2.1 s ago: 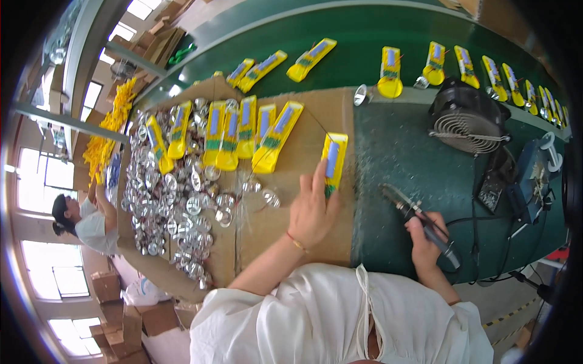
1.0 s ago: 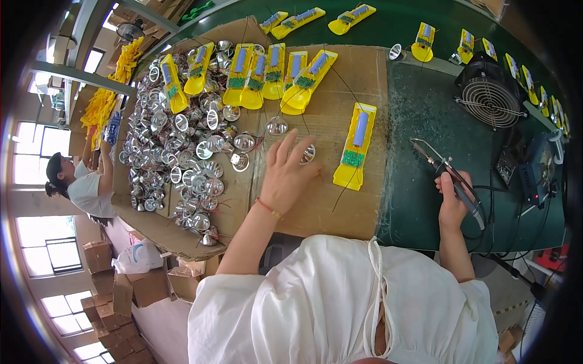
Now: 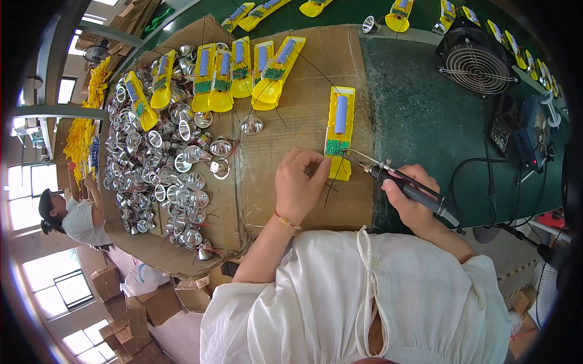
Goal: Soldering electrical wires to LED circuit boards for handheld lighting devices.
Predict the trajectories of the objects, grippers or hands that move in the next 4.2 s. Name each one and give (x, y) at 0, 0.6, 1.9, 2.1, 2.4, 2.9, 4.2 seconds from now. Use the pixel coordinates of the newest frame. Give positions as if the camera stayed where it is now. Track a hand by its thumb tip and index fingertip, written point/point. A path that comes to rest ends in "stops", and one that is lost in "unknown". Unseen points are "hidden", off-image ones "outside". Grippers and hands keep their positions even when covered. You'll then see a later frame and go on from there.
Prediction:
soldering iron with solder feeder: (406, 187) (412, 185) (403, 183) (402, 183) (407, 183) (428, 174) (436, 171)
yellow flashlight housing with circuit board: (339, 133) (339, 133) (339, 133) (339, 133) (339, 133) (339, 132) outside
yellow flashlight housing with circuit board: (316, 5) (316, 5) (316, 5) (316, 5) (316, 5) (316, 5) (338, 94)
silver LED reflector with wires: (310, 169) (305, 171) (309, 164) (310, 164) (309, 164) (325, 188) (394, 6)
left hand: (326, 160)/(322, 161) (321, 161)/(319, 159) (324, 156)/(319, 160) (325, 156)/(320, 160) (323, 156)/(319, 160) (318, 155)/(315, 158) (338, 97)/(327, 68)
right hand: (385, 184)/(393, 175) (398, 179)/(404, 172) (385, 177)/(390, 169) (384, 176)/(388, 170) (388, 176)/(392, 171) (417, 166)/(422, 160) (422, 161)/(427, 158)

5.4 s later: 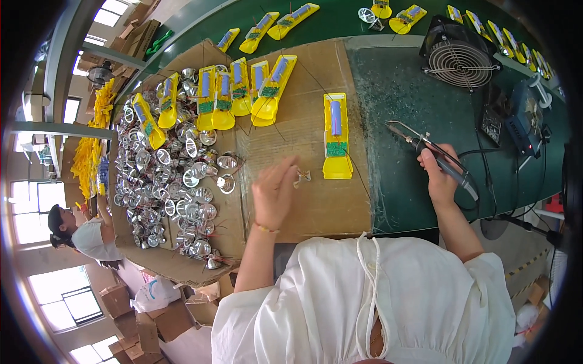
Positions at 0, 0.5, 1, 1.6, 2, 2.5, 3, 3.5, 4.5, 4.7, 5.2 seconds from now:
soldering iron with solder feeder: (440, 158) (438, 160) (407, 188) (412, 185) (407, 184) (409, 182) (408, 182) (405, 180) (422, 177) (435, 169) (432, 169)
yellow flashlight housing with circuit board: (336, 136) (336, 136) (336, 136) (336, 136) (336, 136) (336, 136) (336, 136) (336, 136) (337, 135) (337, 134) (379, 14)
yellow flashlight housing with circuit board: (293, 20) (293, 20) (293, 20) (293, 20) (293, 20) (293, 20) (293, 20) (293, 20) (293, 20) (293, 20) (338, 6)
silver LED reflector with wires: (302, 176) (308, 174) (314, 173) (313, 172) (312, 172) (313, 171) (313, 171) (312, 168) (333, 189) (337, 193) (367, 32)
left hand: (293, 168)/(293, 156) (319, 167)/(317, 164) (330, 165)/(326, 165) (330, 164)/(326, 166) (329, 165)/(325, 167) (330, 164)/(324, 168) (330, 164)/(325, 168) (329, 161)/(325, 166) (327, 161)/(322, 165) (325, 170)/(322, 170) (334, 18)/(319, 5)
right hand: (425, 149)/(427, 145) (425, 151)/(428, 146) (385, 182)/(392, 174) (395, 176)/(399, 169) (386, 177)/(391, 172) (390, 175)/(394, 168) (388, 176)/(393, 170) (384, 173)/(389, 167) (406, 170)/(410, 163) (422, 163)/(425, 159) (415, 161)/(421, 157)

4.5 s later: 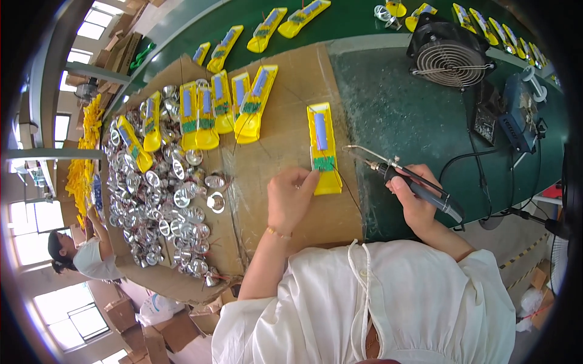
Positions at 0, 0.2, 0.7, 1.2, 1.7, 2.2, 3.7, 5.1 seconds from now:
soldering iron with solder feeder: (412, 185) (425, 174) (422, 174) (424, 165) (417, 178) (407, 194) (414, 188) (401, 189)
yellow flashlight housing with circuit board: (322, 148) (324, 145) (367, 17) stops
yellow flashlight housing with circuit board: (304, 17) (304, 17) (318, 9) (326, 94) (325, 147) stops
silver LED reflector with wires: (323, 201) (328, 204) (353, 33) stops
silver LED reflector with wires: (214, 181) (214, 181) (214, 181) (214, 181) (215, 182) (303, 200) (307, 202) (307, 186)
left hand: (314, 173)/(310, 177) (313, 182)/(310, 182) (314, 22)/(298, 9) (341, 125)/(314, 122) (227, 186)/(217, 173) (305, 173)/(306, 174) (295, 171)/(292, 171) (322, 175)/(320, 176)
right hand: (394, 179)/(399, 171) (411, 170)/(414, 165) (404, 167)/(411, 163) (413, 161)/(416, 157) unknown

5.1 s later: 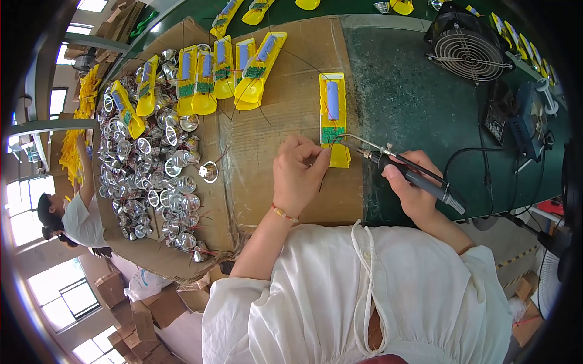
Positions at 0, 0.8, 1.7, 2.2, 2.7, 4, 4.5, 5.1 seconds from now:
soldering iron with solder feeder: (410, 176) (423, 174) (432, 162) (433, 156) (436, 150) (412, 175) (415, 172) (403, 172)
yellow flashlight housing with circuit board: (309, 3) (309, 3) outside (326, 101) (331, 121) stops
silver LED reflector with wires: (309, 161) (309, 161) (373, 12) stops
silver LED reflector with wires: (209, 171) (209, 171) (209, 171) (209, 171) (202, 157) (306, 162) (304, 161) (306, 156)
left hand: (326, 150)/(323, 151) (322, 150)/(320, 153) outside (334, 137)/(318, 102) (222, 151)/(219, 149) (324, 151)/(320, 152) (323, 160)/(322, 154) (325, 149)/(317, 153)
right hand: (389, 167)/(395, 159) (406, 164)/(411, 156) (416, 154)/(421, 149) (420, 149)/(425, 144) (428, 143)/(429, 139) (391, 165)/(397, 158) (396, 165)/(401, 158) (384, 166)/(389, 158)

